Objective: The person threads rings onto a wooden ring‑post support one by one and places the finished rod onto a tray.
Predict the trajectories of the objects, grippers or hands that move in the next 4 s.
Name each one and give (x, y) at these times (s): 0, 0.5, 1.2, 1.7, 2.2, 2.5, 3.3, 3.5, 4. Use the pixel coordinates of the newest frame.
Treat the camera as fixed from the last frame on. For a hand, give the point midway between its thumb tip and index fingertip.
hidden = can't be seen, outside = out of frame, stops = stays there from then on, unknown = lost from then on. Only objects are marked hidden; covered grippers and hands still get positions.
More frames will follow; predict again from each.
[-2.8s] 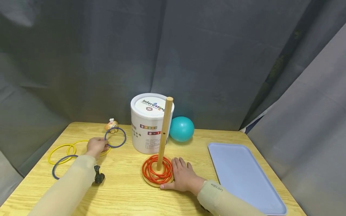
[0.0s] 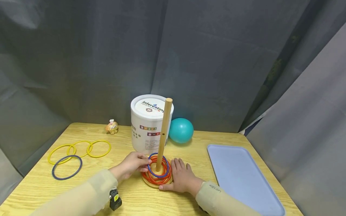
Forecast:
blue plastic ring: (67, 167) (67, 167) (67, 167) (67, 167) (67, 167) (68, 166) (83, 152) (93, 137) (133, 102)
left hand: (157, 161) (139, 153) (87, 148) (57, 157) (61, 160) (64, 163) (79, 150) (88, 137) (125, 102)

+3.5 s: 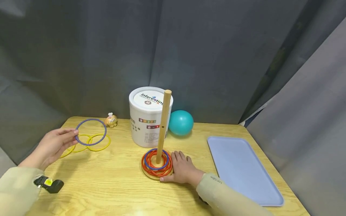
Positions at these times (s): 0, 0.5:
blue plastic ring: (91, 132) (130, 95)
left hand: (86, 132) (122, 95)

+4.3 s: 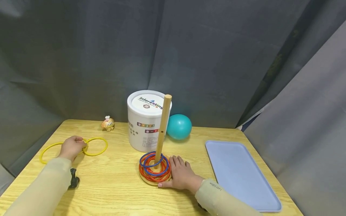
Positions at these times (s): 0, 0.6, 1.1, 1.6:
yellow plastic ring: (95, 146) (94, 145) (95, 127) (116, 104)
left hand: (91, 141) (90, 141) (93, 126) (110, 102)

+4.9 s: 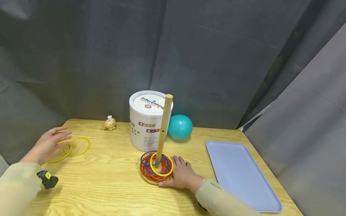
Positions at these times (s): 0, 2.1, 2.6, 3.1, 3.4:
yellow plastic ring: (57, 153) hidden (70, 128) (88, 100) (112, 91)

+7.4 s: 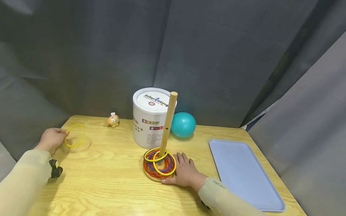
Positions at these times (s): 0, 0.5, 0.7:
yellow plastic ring: (77, 136) (104, 108) (116, 97)
left hand: (76, 131) (102, 106) (109, 97)

